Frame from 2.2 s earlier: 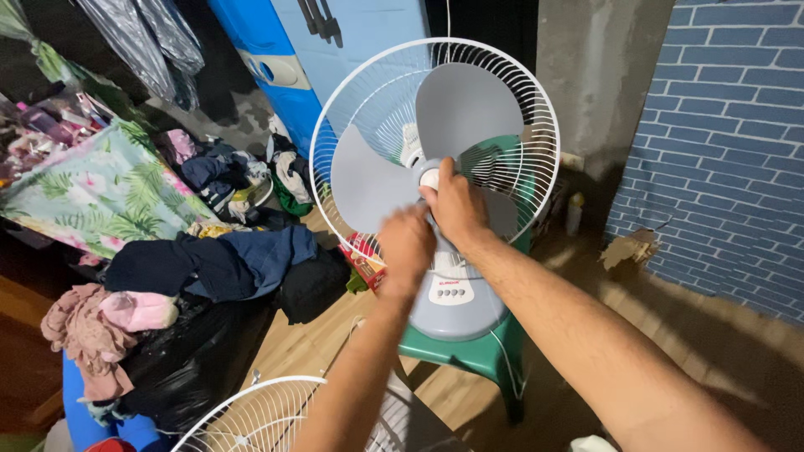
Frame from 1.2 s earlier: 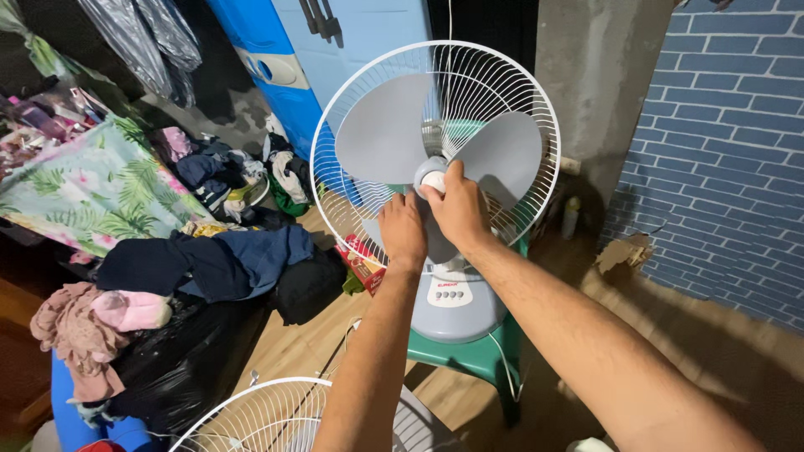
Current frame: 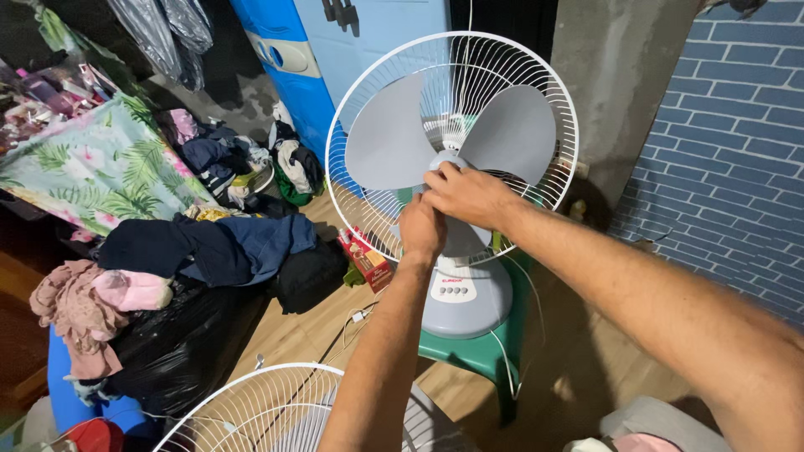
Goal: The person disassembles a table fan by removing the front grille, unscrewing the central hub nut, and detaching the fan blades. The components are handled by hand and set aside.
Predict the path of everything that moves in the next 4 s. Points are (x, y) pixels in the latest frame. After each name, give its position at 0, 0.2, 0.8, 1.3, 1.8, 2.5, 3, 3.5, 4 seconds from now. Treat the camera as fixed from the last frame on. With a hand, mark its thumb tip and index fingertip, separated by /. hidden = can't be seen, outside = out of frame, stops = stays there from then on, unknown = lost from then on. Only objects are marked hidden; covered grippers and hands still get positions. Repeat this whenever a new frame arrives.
left hand: (438, 207)/(435, 201) (438, 209)/(433, 198) (437, 213)/(434, 194) (443, 209)/(437, 198) (445, 220)/(440, 191) stops
right hand: (449, 204)/(437, 195) (449, 195)/(441, 184) (444, 178)/(466, 182) (456, 172)/(452, 183) (447, 177)/(462, 188) (449, 173)/(450, 200) (453, 172)/(450, 198) (457, 189)/(452, 173) (446, 174)/(461, 184)

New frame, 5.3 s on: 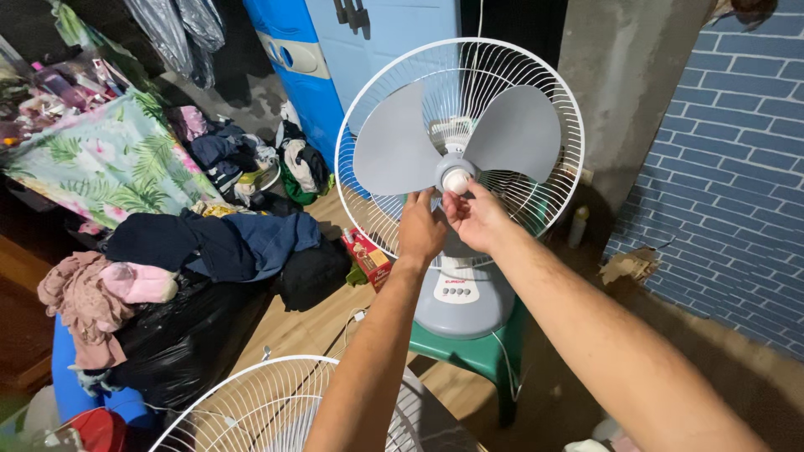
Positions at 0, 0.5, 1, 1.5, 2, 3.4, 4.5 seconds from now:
white hub nut: (456, 181) (446, 198) (428, 241) (375, 344) outside outside hidden
left hand: (439, 211)/(433, 187) (427, 219)/(431, 189) (405, 250)/(425, 227) (361, 345)/(379, 308) outside outside outside
right hand: (469, 179)/(451, 194) (460, 194)/(444, 209) (447, 239)/(428, 239) (402, 328)/(390, 302) (327, 446)/(310, 407) outside outside

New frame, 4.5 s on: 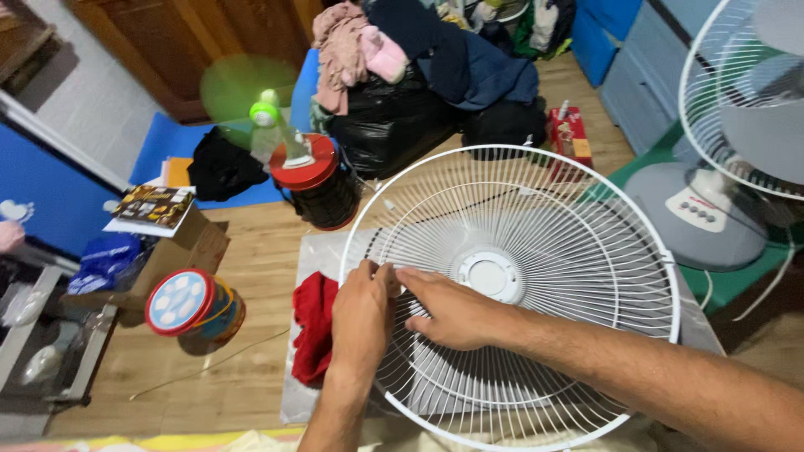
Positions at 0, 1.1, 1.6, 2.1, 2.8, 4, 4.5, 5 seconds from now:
grey three-blade fan propeller: (773, 119) (773, 119) (773, 119) (773, 119) outside outside outside outside
left hand: (390, 290)/(391, 270) (516, 290)/(530, 223) (713, 201)/(739, 142) (789, 135)/(793, 88) outside/(788, 97) stops
right hand: (410, 326)/(403, 271) (533, 270)/(537, 218) (735, 190)/(778, 134) outside outside outside outside outside

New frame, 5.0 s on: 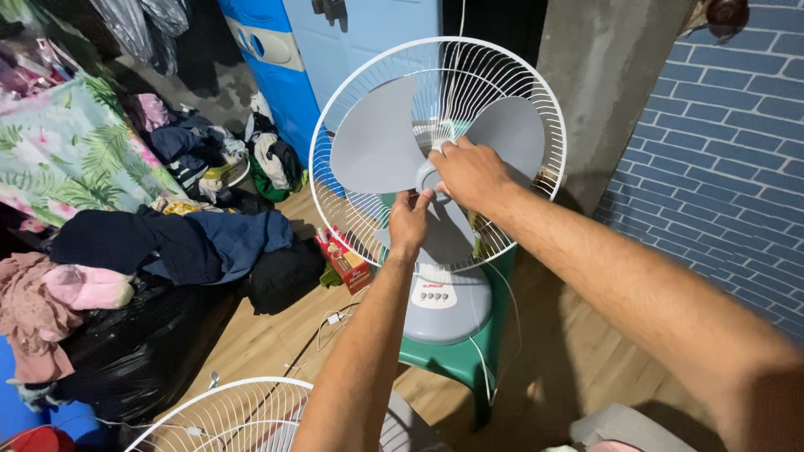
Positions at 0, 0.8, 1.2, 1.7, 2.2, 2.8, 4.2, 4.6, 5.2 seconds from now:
left hand: (429, 192)/(421, 191) (438, 196)/(445, 195) (429, 192)/(431, 195) (428, 182)/(418, 179) (427, 184)/(418, 182) (421, 203)/(408, 196) (441, 202)/(418, 184) (438, 198)/(422, 192) (434, 193)/(419, 194)
right hand: (440, 191)/(438, 157) (427, 175)/(427, 171) (441, 175)/(436, 159) (441, 183)/(452, 154) (442, 187)/(451, 157) (443, 195)/(448, 146) (441, 185)/(445, 152) (439, 190)/(445, 153) (437, 192)/(445, 158)

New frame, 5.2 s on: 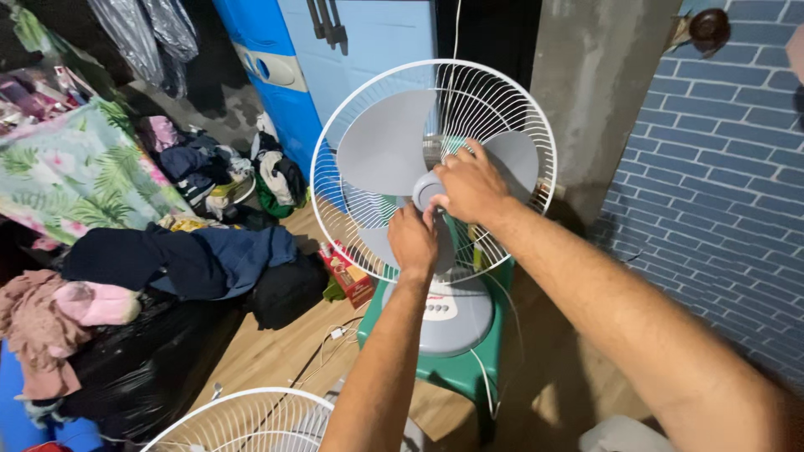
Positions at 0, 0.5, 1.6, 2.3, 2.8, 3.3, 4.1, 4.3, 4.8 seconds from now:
right hand: (433, 206)/(440, 173) (433, 206)/(441, 174) (433, 210)/(446, 176) (434, 210)/(447, 175) (438, 207)/(444, 171) (442, 206)/(443, 184) (444, 198)/(446, 183) (453, 164)/(455, 155) (422, 99)/(427, 54)

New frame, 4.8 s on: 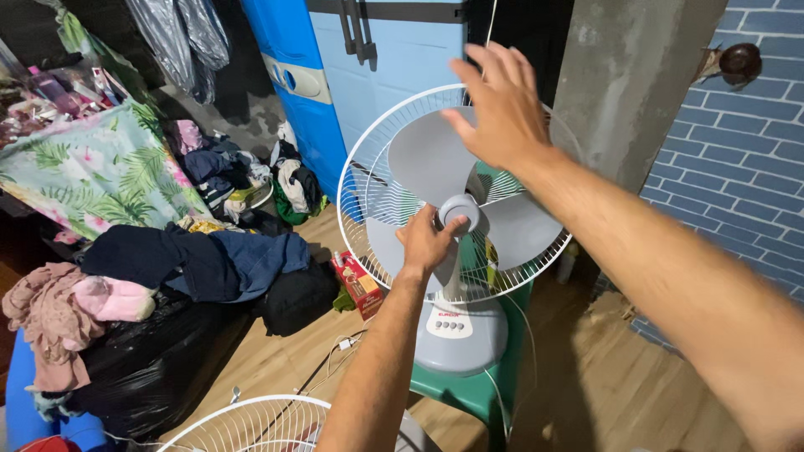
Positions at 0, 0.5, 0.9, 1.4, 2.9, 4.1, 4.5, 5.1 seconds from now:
grey three-blade fan propeller: (459, 215) (460, 214) (457, 213) (457, 214) (457, 213) (473, 257) (449, 258) (448, 259)
left hand: (466, 220)/(444, 214) (465, 218)/(444, 211) (463, 218)/(446, 212) (459, 219)/(447, 211) (467, 221)/(460, 213) (483, 271)/(468, 247) (459, 269)/(446, 257) (456, 270)/(445, 266)
right hand: (450, 114)/(458, 72) (430, 97)/(427, 93) (427, 90)/(428, 90) (427, 90)/(430, 90) (427, 88)/(431, 87) (429, 90)/(432, 89) (441, 91)/(439, 88) (450, 100)/(451, 66)

